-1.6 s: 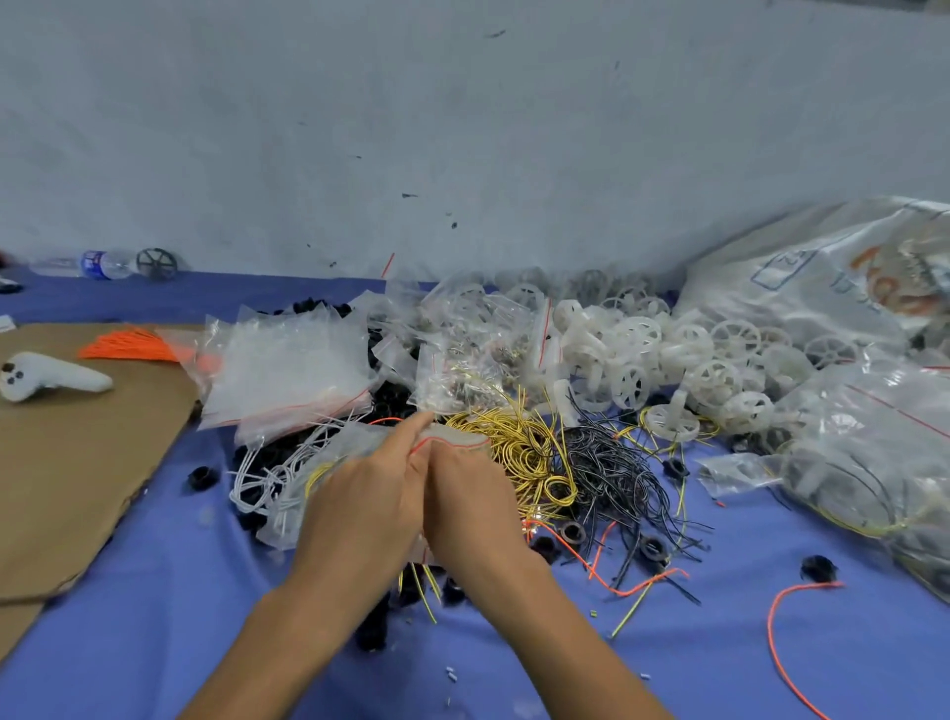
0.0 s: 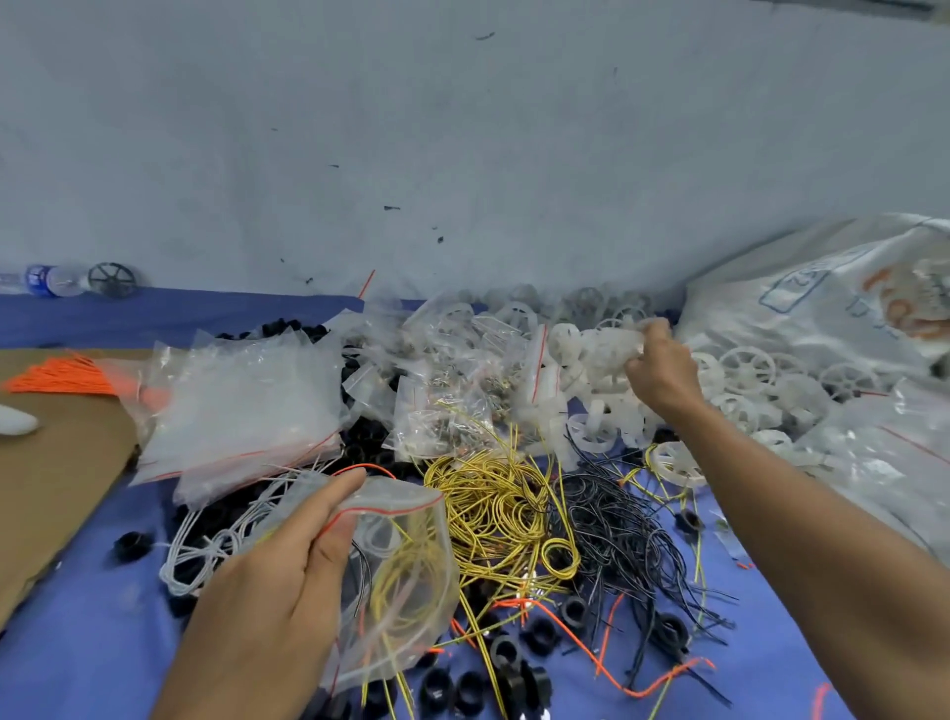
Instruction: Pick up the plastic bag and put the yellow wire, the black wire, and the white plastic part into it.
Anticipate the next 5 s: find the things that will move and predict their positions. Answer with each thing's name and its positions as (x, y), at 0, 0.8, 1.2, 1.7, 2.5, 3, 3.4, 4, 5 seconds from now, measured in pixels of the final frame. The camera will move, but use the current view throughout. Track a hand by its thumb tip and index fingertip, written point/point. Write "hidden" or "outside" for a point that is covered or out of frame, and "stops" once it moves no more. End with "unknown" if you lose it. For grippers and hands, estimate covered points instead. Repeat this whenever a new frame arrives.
clear zip bag with red seal: (378, 572) (351, 567) (353, 562) (278, 571) (261, 576) (338, 650) (336, 600) (406, 568) (454, 594)
white plastic wheel: (620, 350) (405, 614) (396, 608) (319, 546) (314, 599) (311, 637) (343, 645) (418, 662) (455, 662)
left hand: (352, 527)/(384, 472) (384, 556)/(401, 511) (383, 572)/(397, 508) (401, 570)/(426, 508) (378, 627)/(394, 525) outside (284, 694)/(291, 677) (237, 439)/(244, 420) (366, 546)/(409, 456)
right hand: (643, 362)/(647, 337) (443, 622)/(417, 561) (442, 568)/(435, 538) (377, 593)/(360, 591) (472, 670)/(462, 624) (455, 715)/(478, 711) (455, 553)/(439, 563) (545, 393)/(543, 411) (535, 361)/(518, 361)

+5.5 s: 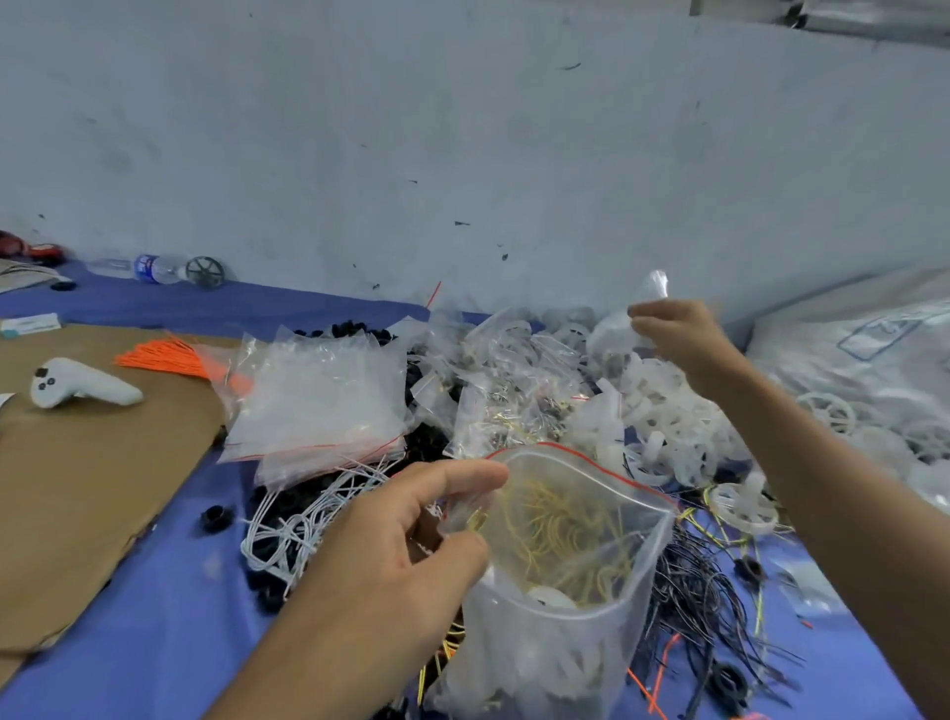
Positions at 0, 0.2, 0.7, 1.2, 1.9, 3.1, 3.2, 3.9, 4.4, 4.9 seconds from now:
clear zip bag with red seal: (557, 594) (557, 607) (544, 623) (536, 610) (520, 608) (526, 657) stops
white plastic wheel: (561, 650) (567, 685) outside hidden hidden hidden hidden hidden hidden hidden
small clear packet of hardware: (623, 330) (667, 274) (554, 497) hidden hidden hidden hidden hidden hidden hidden
left hand: (476, 548)/(516, 467) (499, 546)/(535, 472) (508, 556)/(547, 451) (517, 571)/(518, 436) (473, 509)/(471, 511) (447, 502)/(421, 480) (447, 500)/(421, 481) (453, 505)/(453, 475) (458, 517)/(459, 526) (494, 529)/(492, 524)
right hand: (633, 325)/(629, 314) (691, 261)/(708, 226) (603, 488)/(531, 440) (522, 550)/(508, 548) (555, 562)/(549, 469) (435, 526)/(464, 514) (432, 522)/(470, 516) (458, 529)/(485, 522) (487, 533)/(500, 527) (505, 536)/(516, 534)

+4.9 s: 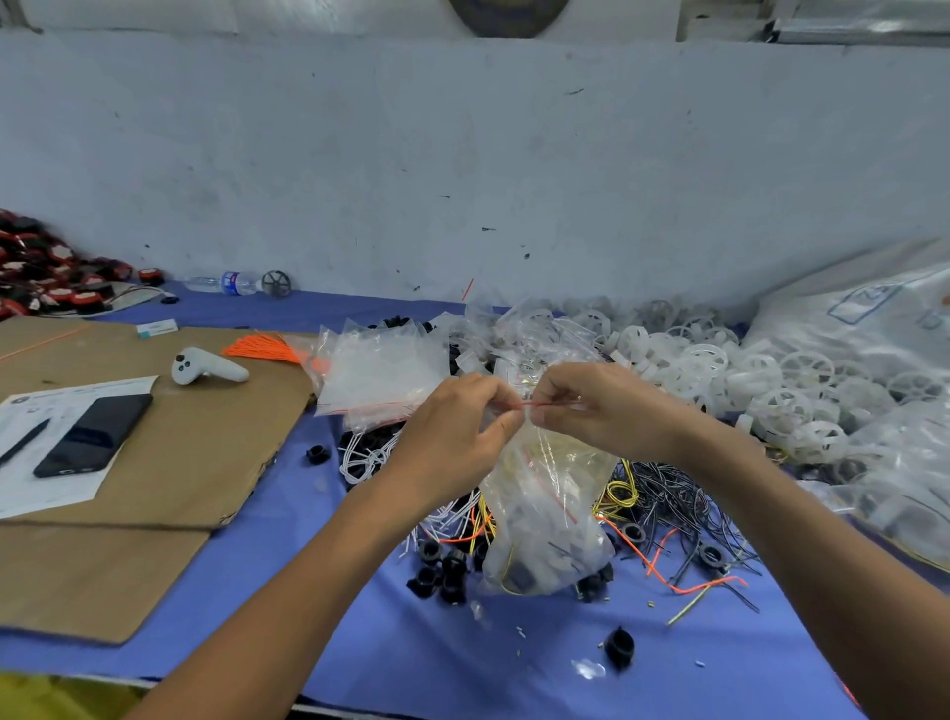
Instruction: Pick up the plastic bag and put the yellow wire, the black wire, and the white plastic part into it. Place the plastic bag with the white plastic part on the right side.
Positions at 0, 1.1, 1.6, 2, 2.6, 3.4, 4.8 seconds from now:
clear zip bag with red seal: (545, 500) (535, 506) (535, 489) (537, 481) (561, 464) (872, 493) (872, 493)
clear zip bag with red seal: hidden hidden hidden hidden hidden (384, 373) (466, 467)
left hand: (523, 411)/(521, 410) (534, 408)/(530, 407) (533, 397)/(527, 398) (520, 397)/(511, 396) (585, 391)/(568, 386) (357, 427)/(366, 416) (504, 500)/(496, 508)
right hand: (530, 413)/(537, 415) (542, 415)/(548, 416) (549, 408)/(552, 407) (576, 402)/(576, 401) (579, 443)/(576, 411) (742, 524)/(777, 501) (651, 555)/(647, 530)

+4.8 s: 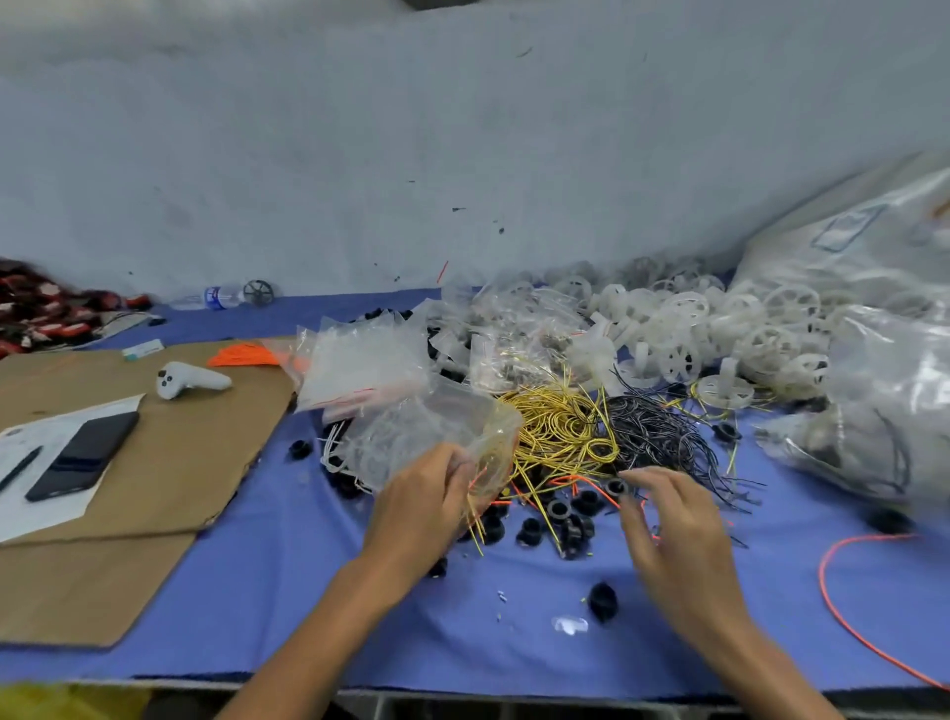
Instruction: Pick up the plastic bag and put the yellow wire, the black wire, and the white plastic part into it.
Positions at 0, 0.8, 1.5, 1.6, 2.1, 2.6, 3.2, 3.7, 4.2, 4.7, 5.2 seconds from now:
clear zip bag with red seal: (430, 438) (456, 482) (449, 483) (447, 482) (426, 487) (421, 448) (436, 449) (427, 440) (431, 445) (439, 449) (441, 446)
coiled yellow wire: hidden hidden hidden hidden hidden hidden hidden hidden (588, 425) (603, 359) (622, 295)
left hand: (472, 467)/(465, 476) (467, 513)/(470, 494) (464, 504)/(465, 489) (462, 494)/(463, 492) (479, 562)/(486, 534) (374, 469)/(392, 440) (428, 475)/(427, 459) (408, 442)/(417, 409) (411, 464)/(409, 453) (424, 473)/(416, 471) (425, 475)/(416, 471)
right hand: (625, 504)/(618, 479) (491, 504)/(496, 510) (475, 551)/(445, 516) (467, 522)/(446, 497) unknown

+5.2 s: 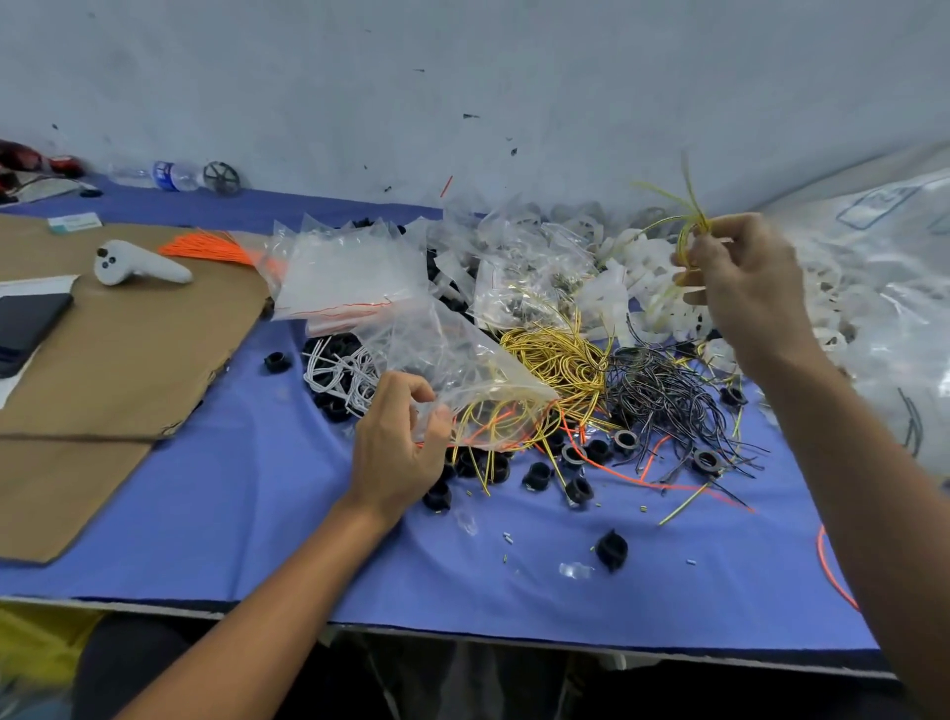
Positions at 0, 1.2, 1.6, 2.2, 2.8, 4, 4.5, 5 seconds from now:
clear zip bag with red seal: (457, 376) (455, 366) (455, 354) (505, 386) (512, 253) (515, 338) (520, 336) (539, 316)
coiled yellow wire: (689, 230) (504, 457) (436, 357) (498, 413) (500, 307) hidden hidden hidden
coiled black wire: hidden hidden hidden hidden hidden (691, 308) (742, 228) (605, 296)
left hand: (437, 405)/(428, 400) (440, 391)/(431, 402) (445, 396)/(447, 393) (445, 406)/(447, 400) (490, 128)/(475, 142) (464, 348)/(504, 281) (469, 346)/(507, 280) (472, 364)/(532, 286)
right hand: (697, 237)/(694, 236) (509, 429)/(486, 426) (463, 365)/(458, 358) (510, 490)/(470, 440) (620, 196)/(610, 214) (702, 296)/(696, 306) (772, 228)/(760, 227) (485, 355)/(474, 339)

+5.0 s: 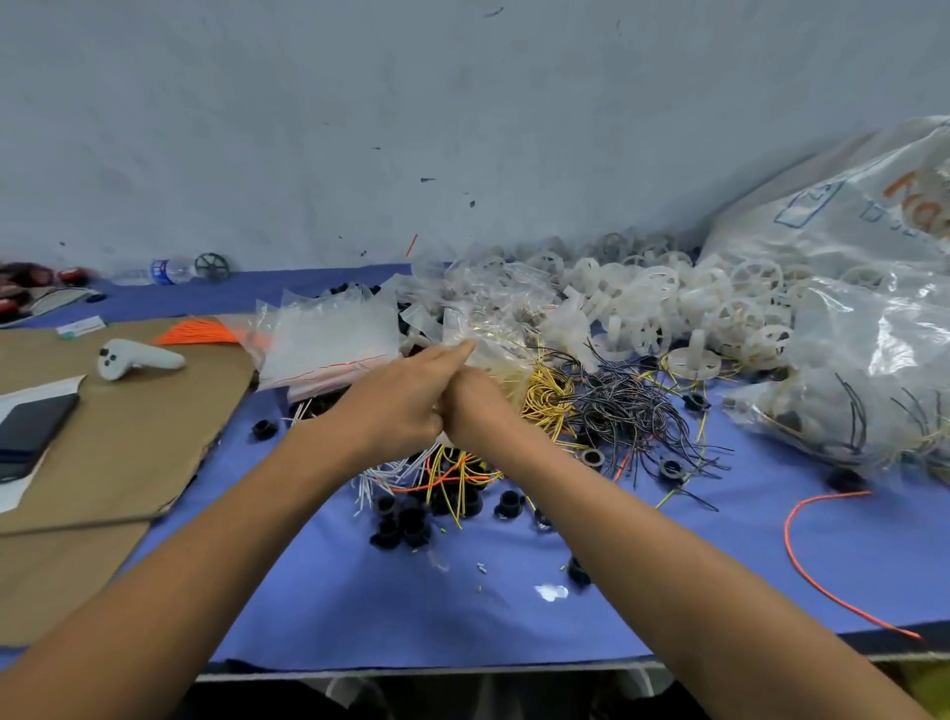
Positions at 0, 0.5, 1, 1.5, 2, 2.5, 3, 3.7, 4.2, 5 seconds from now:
clear zip bag with red seal: (487, 356) (443, 405) (449, 395) (448, 397) (449, 394) (457, 382) (461, 389) (465, 406) stops
coiled black wire: (539, 331) (450, 396) (457, 392) hidden hidden hidden hidden hidden hidden hidden
coiled white wire: hidden hidden (359, 404) (299, 351) (405, 382) hidden hidden hidden hidden hidden
white plastic wheel: (693, 361) (693, 361) (693, 361) (693, 361) (693, 361) (693, 361) (693, 361) (686, 361) (662, 329) (523, 490)
left hand: (427, 408)/(472, 331) (362, 438)/(375, 430) (363, 402)/(361, 403) (301, 338)/(300, 347) (395, 369)/(397, 394) (444, 425)/(455, 385) (439, 450)/(457, 381) (436, 435)/(455, 363) (432, 433)/(458, 362) (448, 452)/(460, 362)
right hand: (445, 398)/(435, 385) (469, 443)/(456, 451) (450, 444)/(440, 402) (439, 453)/(441, 440) (447, 400)/(427, 389) (452, 405)/(447, 429) (446, 409)/(441, 403) (673, 348)/(693, 328) (667, 331)/(685, 339) (493, 443)/(485, 461)

